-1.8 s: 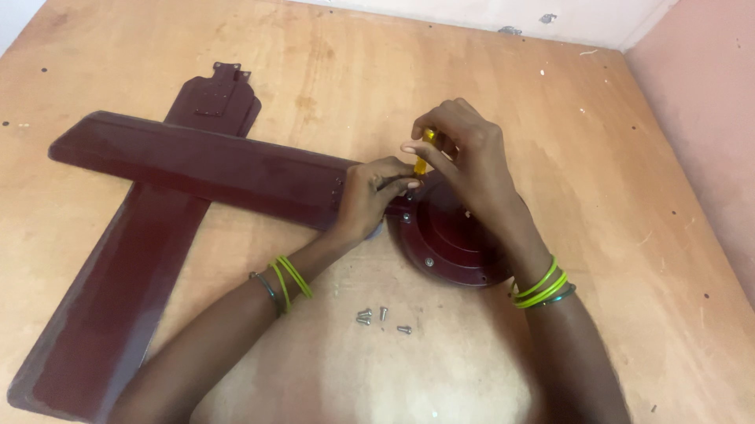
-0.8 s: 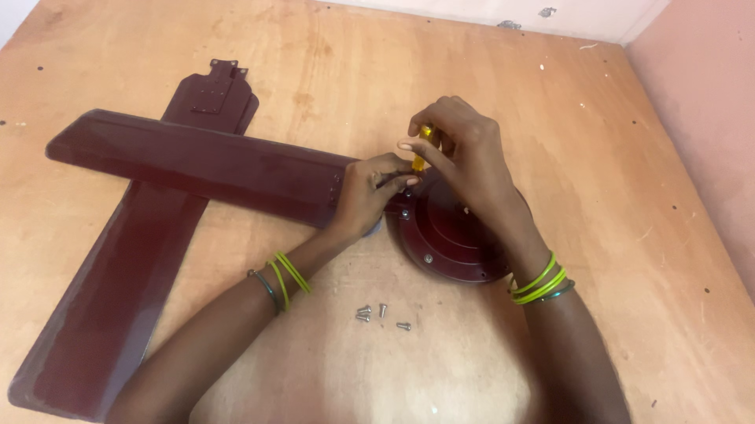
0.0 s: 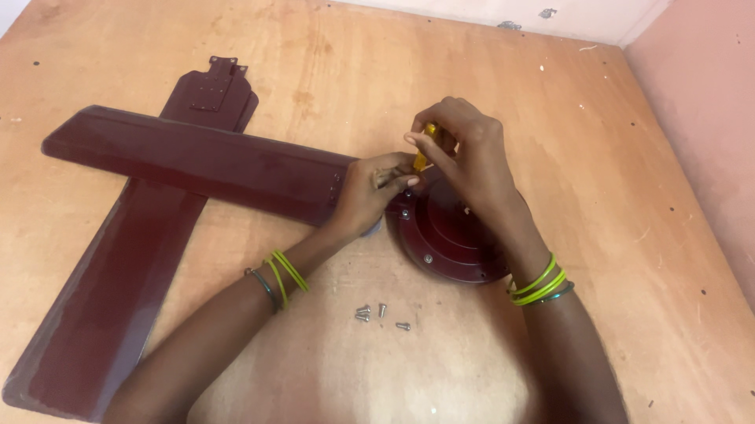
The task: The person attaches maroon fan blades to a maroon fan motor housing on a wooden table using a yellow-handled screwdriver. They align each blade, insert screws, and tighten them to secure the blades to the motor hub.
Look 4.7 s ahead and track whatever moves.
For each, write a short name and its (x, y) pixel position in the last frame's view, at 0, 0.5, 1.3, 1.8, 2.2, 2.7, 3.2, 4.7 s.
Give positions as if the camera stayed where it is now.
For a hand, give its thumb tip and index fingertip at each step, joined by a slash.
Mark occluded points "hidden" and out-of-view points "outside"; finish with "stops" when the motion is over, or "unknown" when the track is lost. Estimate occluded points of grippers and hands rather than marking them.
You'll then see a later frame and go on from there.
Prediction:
right hand: (410, 136)/(421, 127) (414, 141)/(409, 133) (404, 141)/(415, 135) (405, 144)/(413, 125) (409, 143)/(405, 123) (417, 154)/(389, 135) (417, 155)/(393, 120) (408, 146)/(404, 121)

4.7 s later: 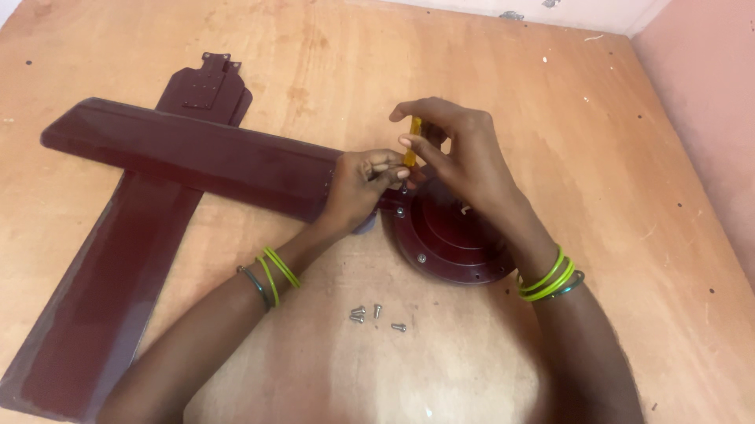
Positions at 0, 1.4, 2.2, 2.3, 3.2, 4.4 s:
right hand: (403, 142)/(399, 117) (421, 137)/(399, 104) (403, 140)/(414, 116) (404, 137)/(413, 108) (405, 139)/(413, 121) (412, 130)/(414, 105)

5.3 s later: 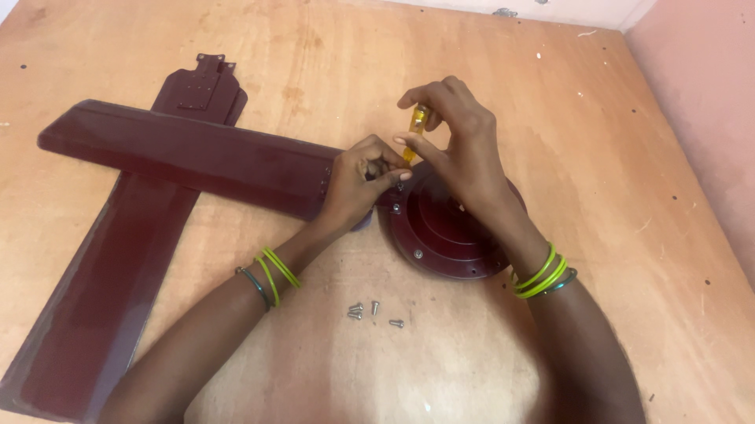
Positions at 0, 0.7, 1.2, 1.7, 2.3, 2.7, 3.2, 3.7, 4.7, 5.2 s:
right hand: (397, 139)/(406, 103) (399, 134)/(401, 93) (396, 133)/(410, 93) (404, 132)/(390, 90) (394, 137)/(406, 103) (400, 134)/(401, 86) (395, 131)/(404, 82) (395, 134)/(415, 100) (397, 139)/(400, 101) (411, 138)/(401, 90)

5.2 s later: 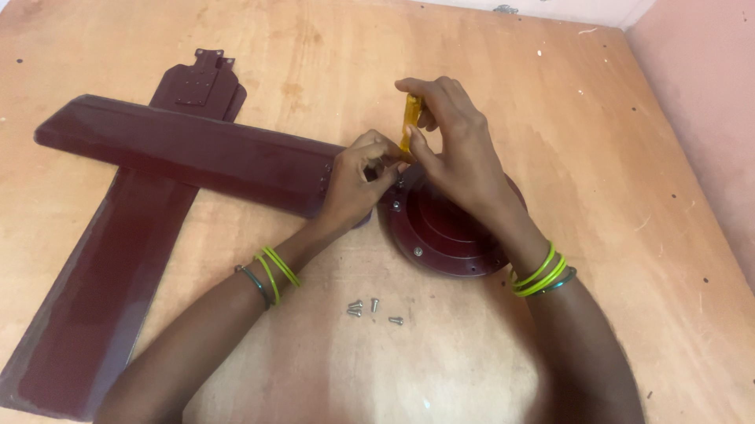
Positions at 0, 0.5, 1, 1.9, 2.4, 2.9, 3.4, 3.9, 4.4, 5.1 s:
yellow-handled screwdriver: (407, 134) (412, 137) (409, 136) (412, 132) (427, 117) (426, 116) stops
small silver screw: (399, 183) (401, 182) (400, 181) (398, 178) (399, 176) (399, 177) (389, 212) (379, 250) (369, 290) (366, 292)
left hand: (405, 167)/(404, 158) (406, 170)/(404, 162) (400, 170)/(407, 164) (393, 181)/(407, 169) (400, 186)/(407, 178) (404, 173)/(401, 167) (353, 193)/(357, 183) (371, 286)/(373, 278) (369, 288)/(372, 283) (366, 286)/(369, 287)
right hand: (413, 132)/(403, 83) (398, 132)/(400, 97) (398, 133)/(390, 88) (404, 127)/(404, 85) (417, 106)/(432, 71) (419, 102)/(434, 71) (420, 96)/(436, 67) (419, 100)/(433, 69) (415, 102)/(428, 75) (414, 103)/(426, 76)

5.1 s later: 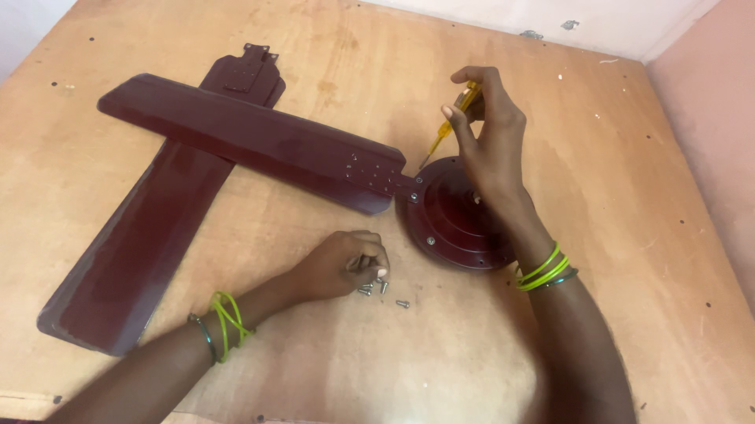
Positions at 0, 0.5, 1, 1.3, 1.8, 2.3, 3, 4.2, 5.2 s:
yellow-handled screwdriver: (451, 121) (451, 122) (451, 123) (451, 123) (444, 133) (437, 153) stops
left hand: (379, 275)/(382, 276) (384, 273)/(376, 274) (383, 276)/(381, 277) (380, 275)/(381, 274) (390, 226)/(397, 214) (427, 191)/(427, 177) (425, 191)/(426, 183) (428, 186)/(435, 180) (427, 184)/(436, 181)
right hand: (445, 106)/(460, 81) (445, 106)/(458, 82) (445, 106)/(459, 82) (445, 106)/(459, 82) (437, 118)/(441, 93) (425, 145)/(432, 117) (425, 147)/(434, 123) (452, 156)/(427, 140) (432, 147)/(438, 139)

